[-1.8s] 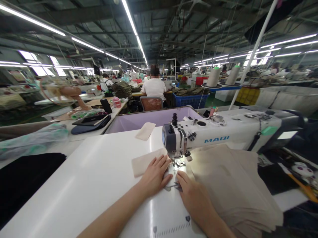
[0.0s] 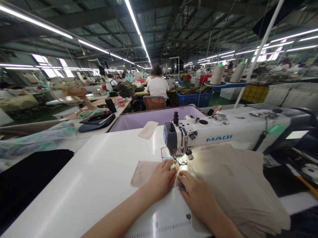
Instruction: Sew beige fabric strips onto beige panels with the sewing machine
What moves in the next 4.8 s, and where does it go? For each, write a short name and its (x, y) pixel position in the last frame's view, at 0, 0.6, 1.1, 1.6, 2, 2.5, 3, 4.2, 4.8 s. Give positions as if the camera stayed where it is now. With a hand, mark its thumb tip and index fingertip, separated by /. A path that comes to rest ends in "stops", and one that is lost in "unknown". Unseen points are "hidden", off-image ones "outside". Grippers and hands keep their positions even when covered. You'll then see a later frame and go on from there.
folded beige fabric piece: (155, 175) (154, 173) (155, 170) (155, 158) (154, 158) (176, 200) (174, 186) (151, 152) hidden
small dark thread snips: (181, 186) (182, 184) (182, 187) (181, 179) (181, 183) (182, 189) (179, 178) (218, 201) (223, 200)
left hand: (176, 176)/(180, 169) (177, 175)/(180, 168) (177, 186)/(180, 184) (173, 168)/(176, 168) (171, 168)/(176, 163) (175, 192)/(177, 193) (174, 179)/(176, 181) (156, 171)/(161, 166) (183, 201)/(190, 196)
right hand: (184, 187)/(176, 181) (183, 186)/(178, 182) (187, 190)/(178, 181) (184, 181)/(177, 177) (185, 185)/(177, 180) (186, 193)/(176, 185) (184, 181)/(177, 177) (214, 202)/(208, 201) (216, 201)/(214, 201)

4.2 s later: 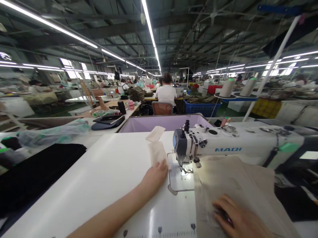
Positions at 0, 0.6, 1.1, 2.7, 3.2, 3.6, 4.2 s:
folded beige fabric piece: hidden (220, 196) (222, 201) (168, 208) (165, 211) (166, 215) (168, 217)
small dark thread snips: (225, 215) (229, 213) (228, 226) hidden (195, 217) (200, 224) (199, 224)
left hand: (162, 176)/(166, 171) (188, 209)/(196, 204) (203, 212)/(209, 212) (145, 197)/(142, 205) (139, 206)/(138, 213) (135, 212)/(136, 196) (134, 213)/(138, 195)
right hand: (220, 215)/(213, 213) (223, 213)/(220, 213) (219, 225)/(221, 230) unknown

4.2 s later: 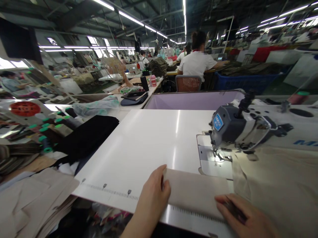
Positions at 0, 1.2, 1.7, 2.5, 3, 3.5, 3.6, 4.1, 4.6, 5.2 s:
folded beige fabric piece: (196, 192) (198, 190) (196, 189) (207, 159) (206, 153) (207, 155) (207, 155) (208, 156) (209, 153) (204, 139)
small dark thread snips: (235, 210) (234, 202) (226, 204) (218, 189) (217, 180) (217, 179) (217, 178) (218, 178) (217, 177) (216, 165)
left hand: (163, 180)/(165, 166) (170, 182)/(181, 178) (177, 186)/(181, 177) (202, 150)/(209, 143) (202, 143)/(206, 141) (205, 144)/(207, 141) (208, 145)/(209, 140) (209, 145)/(210, 139) (209, 153)/(210, 154) (212, 159)/(217, 160)
right hand: (218, 204)/(216, 206) (220, 193)/(223, 205) (223, 200)/(217, 198) (219, 189)/(212, 178) (218, 179)/(213, 169) (220, 179)/(213, 173) (219, 179)/(213, 174) (218, 178)/(213, 174) (220, 179)/(214, 174) (220, 170)/(213, 163)

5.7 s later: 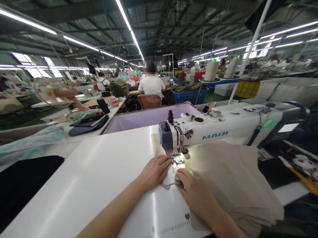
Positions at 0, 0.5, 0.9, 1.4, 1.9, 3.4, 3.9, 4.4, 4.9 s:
folded beige fabric piece: (160, 151) (157, 147) (142, 180) (145, 183) (147, 181) (148, 162) (166, 182) (152, 182) (150, 178)
small dark thread snips: (179, 183) (177, 182) (179, 184) (179, 184) (179, 182) (178, 181) (183, 188) (182, 195) (179, 185)
left hand: (168, 169)/(174, 163) (167, 168)/(171, 160) (167, 176)/(173, 176) (173, 176)/(177, 170) (172, 176)/(175, 167) (169, 169)/(173, 164) (151, 169)/(151, 170) (177, 187)/(183, 177) (173, 179)/(178, 169)
right hand: (181, 184)/(176, 180) (182, 183)/(176, 181) (182, 186)/(174, 178) (180, 184)/(174, 180) (181, 184)/(175, 179) (181, 182)/(174, 177) (183, 188)/(175, 180) (186, 197)/(177, 189) (183, 186)/(176, 182)

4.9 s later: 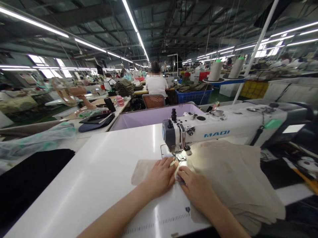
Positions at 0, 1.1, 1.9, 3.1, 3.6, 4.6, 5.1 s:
folded beige fabric piece: (153, 172) (155, 170) (154, 154) (173, 177) (173, 179) (174, 197) (169, 189)
small dark thread snips: (180, 180) (183, 186) (180, 174) (178, 171) (181, 177) (194, 178) (204, 178)
left hand: (175, 174)/(180, 165) (177, 186)/(183, 182) (171, 164)/(177, 162) (171, 164)/(174, 164) (173, 169)/(172, 156) (174, 188)/(175, 168) (173, 223)/(176, 195)
right hand: (184, 181)/(177, 178) (188, 189)/(178, 179) (182, 174)/(176, 172) (182, 173)/(176, 171) (184, 178)/(178, 177) (192, 175)/(186, 171) (201, 177)/(197, 174)

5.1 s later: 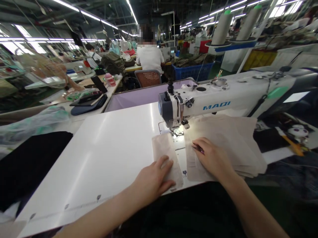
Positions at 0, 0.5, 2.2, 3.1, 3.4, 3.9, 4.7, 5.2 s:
folded beige fabric piece: (166, 159) (156, 131) hidden hidden hidden hidden hidden hidden
folded beige fabric piece: hidden hidden (208, 156) (161, 174) (157, 166) (155, 165) (158, 171) (158, 173)
small dark thread snips: (198, 148) (197, 147) (236, 167) (198, 168) (191, 156) (182, 161) (184, 163) (184, 164)
left hand: (171, 183)/(172, 163) (156, 141)/(160, 135) unknown
right hand: (195, 147)/(192, 145) (195, 146)/(191, 146) (227, 164)/(216, 162) (190, 171)/(192, 176) (182, 154)/(181, 154) (174, 162)/(172, 162) (174, 163)/(174, 163) (175, 164)/(174, 163)

